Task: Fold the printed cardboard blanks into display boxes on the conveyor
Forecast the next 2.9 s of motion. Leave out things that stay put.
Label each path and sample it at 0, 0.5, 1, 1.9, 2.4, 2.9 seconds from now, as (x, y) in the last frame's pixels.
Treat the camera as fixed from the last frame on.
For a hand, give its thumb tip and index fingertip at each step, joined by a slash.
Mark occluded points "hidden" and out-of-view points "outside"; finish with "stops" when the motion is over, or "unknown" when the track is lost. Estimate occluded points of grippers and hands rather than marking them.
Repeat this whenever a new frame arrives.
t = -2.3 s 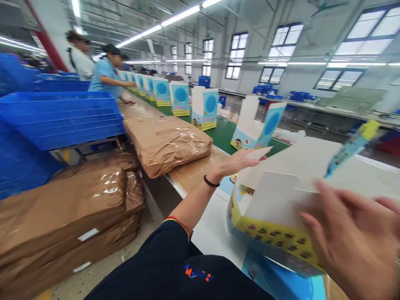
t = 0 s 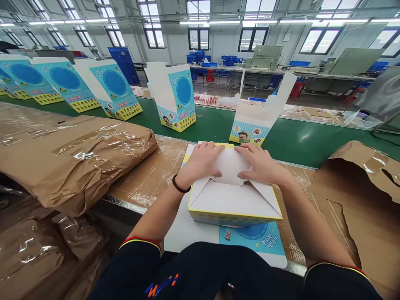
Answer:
blue and yellow printed cardboard display box: (233, 187) (233, 188) (211, 215) (307, 150) (332, 134) (318, 133)
left hand: (219, 175)/(223, 150) (219, 156)/(214, 142) (190, 159)/(190, 149) (187, 175)/(185, 167) (187, 176)/(182, 167) (187, 173)/(181, 168)
right hand: (238, 172)/(232, 150) (235, 167)/(236, 142) (254, 186)/(243, 182) unknown

